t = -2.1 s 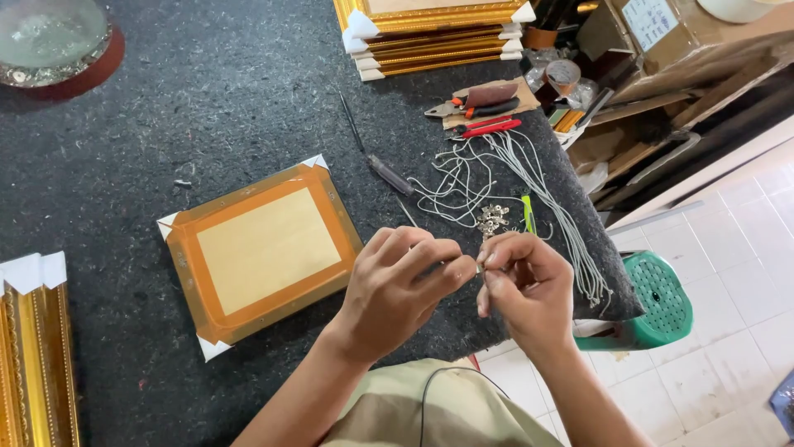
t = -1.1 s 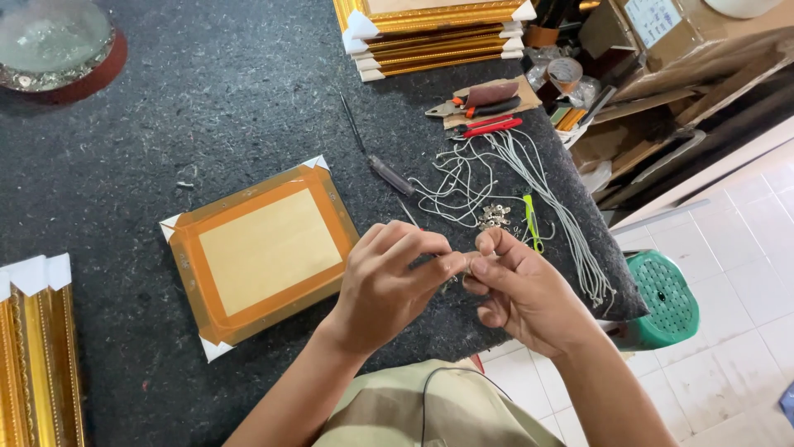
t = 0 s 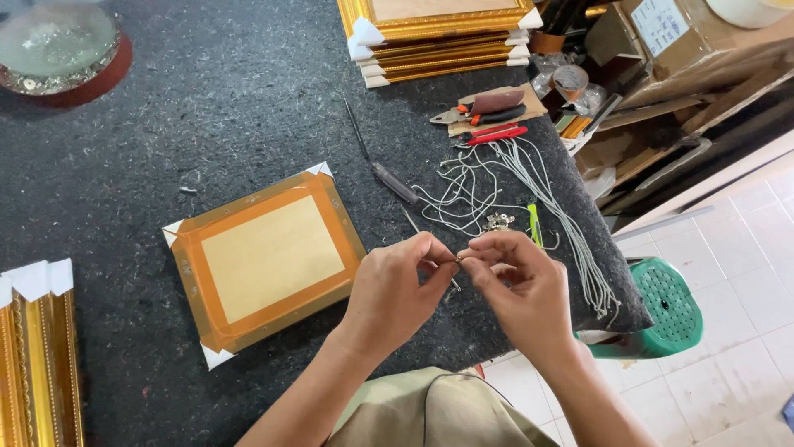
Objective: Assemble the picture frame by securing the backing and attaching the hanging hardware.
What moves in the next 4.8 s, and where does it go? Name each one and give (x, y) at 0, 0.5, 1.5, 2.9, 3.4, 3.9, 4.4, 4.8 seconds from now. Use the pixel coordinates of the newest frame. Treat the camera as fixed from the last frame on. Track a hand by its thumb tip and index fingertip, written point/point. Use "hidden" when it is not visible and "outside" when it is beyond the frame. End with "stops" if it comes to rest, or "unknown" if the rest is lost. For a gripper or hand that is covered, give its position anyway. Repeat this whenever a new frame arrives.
small metal hanger: (458, 260) (459, 254) (465, 267) (487, 277) (491, 280) (491, 276) (499, 279) (499, 268)
left hand: (451, 266)/(450, 268) (457, 261)/(455, 258) (466, 276)/(459, 269) (478, 280)/(458, 263) (481, 270)/(466, 260) (479, 278)/(458, 252) (484, 280)/(452, 254) (484, 269)/(453, 244)
right hand: (461, 262)/(472, 246) (465, 255)/(491, 241) (464, 275)/(475, 246) (477, 287)/(493, 237) (488, 287)/(503, 239) (486, 279)/(511, 244) (484, 283)/(509, 225) (494, 276)/(521, 217)

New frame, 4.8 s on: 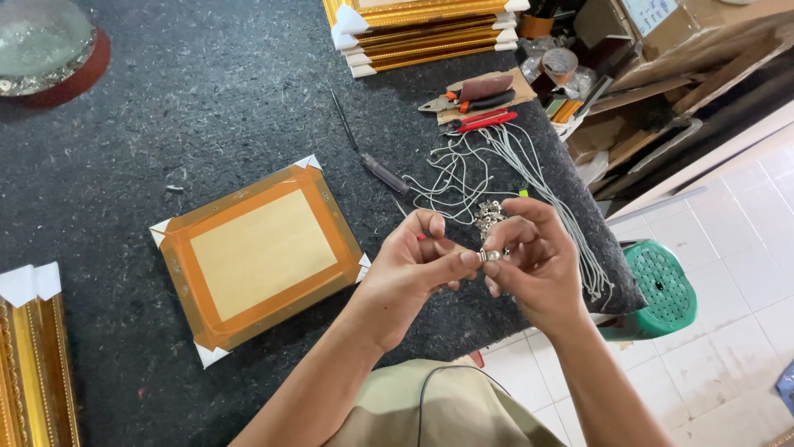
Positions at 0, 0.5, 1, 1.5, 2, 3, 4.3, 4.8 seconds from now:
small metal hanger: (489, 256) (485, 261) (444, 247) (453, 250) (442, 245) (461, 262) (466, 275) (479, 278)
left hand: (473, 258)/(443, 234) (474, 263)/(443, 237) (436, 249)/(443, 239) (451, 252)/(449, 247) (437, 244)/(436, 244) (456, 265)/(458, 261) (457, 275)/(455, 273) (469, 280)/(471, 273)
right hand: (485, 264)/(509, 203) (479, 273)/(493, 204) (548, 216)/(549, 213) (518, 222)/(519, 225) (512, 219)/(514, 230) (471, 264)/(467, 262) (469, 283)/(468, 273) (478, 281)/(481, 274)

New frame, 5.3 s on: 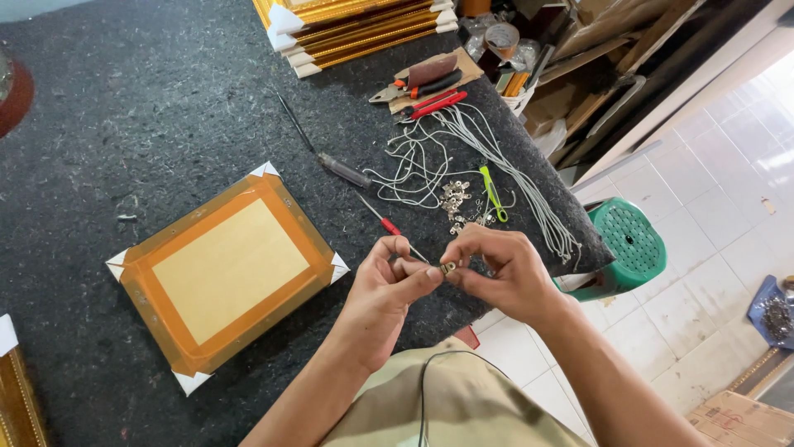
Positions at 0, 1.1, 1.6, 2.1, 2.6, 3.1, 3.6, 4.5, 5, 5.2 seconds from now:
small metal hanger: (448, 267) (441, 259) (452, 266) (453, 258) (454, 246) (461, 246) (467, 248) (455, 255) (460, 239) (460, 234)
left hand: (437, 271)/(407, 252) (434, 262)/(408, 232) (438, 266)/(417, 231) (444, 265)/(408, 256) (444, 250)/(413, 237) (464, 263)/(435, 220) (464, 266)/(439, 225) (454, 258)/(410, 231) (464, 252)/(458, 236) (462, 247)/(460, 234)
right hand: (446, 274)/(444, 263) (443, 269)/(463, 255) (450, 267)/(466, 253) (463, 267)/(477, 257) (461, 253)/(475, 242) (466, 249)/(501, 243) (482, 255)/(509, 248) (465, 259)/(469, 244) (470, 237)/(487, 225) (467, 233)/(482, 224)

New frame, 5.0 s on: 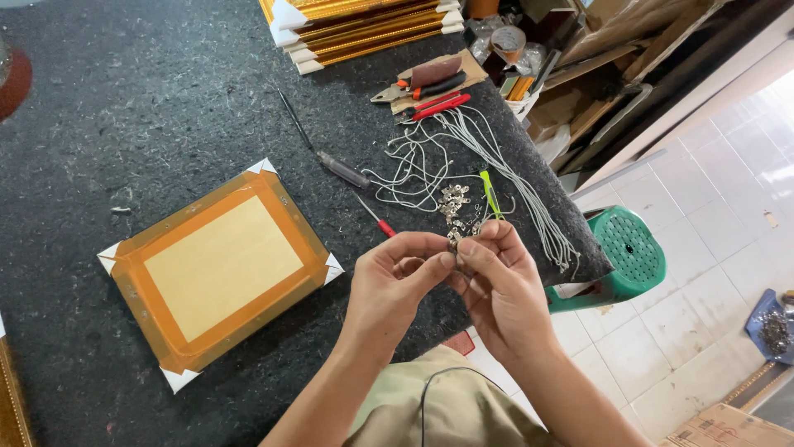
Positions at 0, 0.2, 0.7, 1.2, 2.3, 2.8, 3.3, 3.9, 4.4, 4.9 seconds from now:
small metal hanger: (454, 248) (456, 242) (431, 212) (429, 229) (332, 253) (276, 270) (293, 263) (295, 260) (295, 260) (298, 266)
left hand: (458, 262)/(453, 245) (456, 256)/(455, 243) (432, 221)/(432, 213) (430, 231)/(429, 226) (329, 262)/(331, 252) (276, 273)/(280, 265) (290, 269)/(289, 258) (293, 269)/(291, 260) (293, 268)/(288, 264) (300, 275)/(292, 269)
right hand: (465, 247)/(483, 235) (463, 242)/(478, 233) (500, 215)/(498, 205) (495, 192)/(493, 193) (370, 228)/(370, 233) (318, 253)/(318, 254) (304, 269)/(300, 261) (301, 264)/(302, 256) (305, 257)/(303, 261) (306, 256)/(305, 268)

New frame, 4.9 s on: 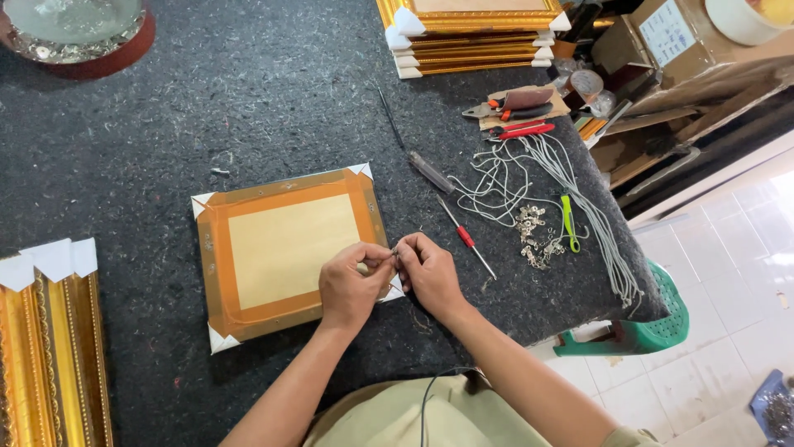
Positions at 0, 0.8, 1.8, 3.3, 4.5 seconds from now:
small metal hanger: (395, 253) (370, 251) (393, 254) stops
left hand: (397, 262)/(391, 254) (368, 253)/(368, 250) (391, 259)/(388, 251) (392, 261)/(392, 258) (395, 266)/(392, 259)
right hand: (402, 245)/(396, 256) (410, 254)/(398, 239) (397, 261)/(401, 255) (400, 254)/(400, 256) (402, 263)/(407, 254)

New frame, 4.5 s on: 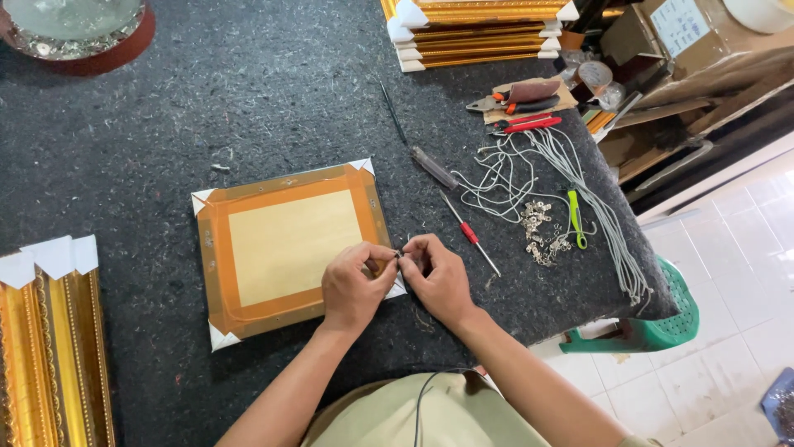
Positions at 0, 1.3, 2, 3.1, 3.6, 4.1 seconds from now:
small metal hanger: (398, 255) (401, 255) (383, 243) (294, 199) (270, 179) (328, 184)
screwdriver shaft with red collar: (469, 232) (469, 232) (469, 232) (328, 213) (303, 207) (347, 225)
gray translucent screwdriver handle: (434, 169) (434, 169) (434, 169) (427, 161) (399, 186) (390, 226)
left hand: (396, 263)/(393, 256) (398, 262)/(395, 254) (378, 251)/(381, 243) (291, 203)/(293, 208) (266, 189)/(266, 184) (321, 191)/(323, 187)
right hand: (403, 261)/(408, 252) (411, 248)/(408, 254) (461, 252)/(473, 225) (426, 182)/(431, 155) (416, 191)/(401, 181) (405, 225)/(391, 213)

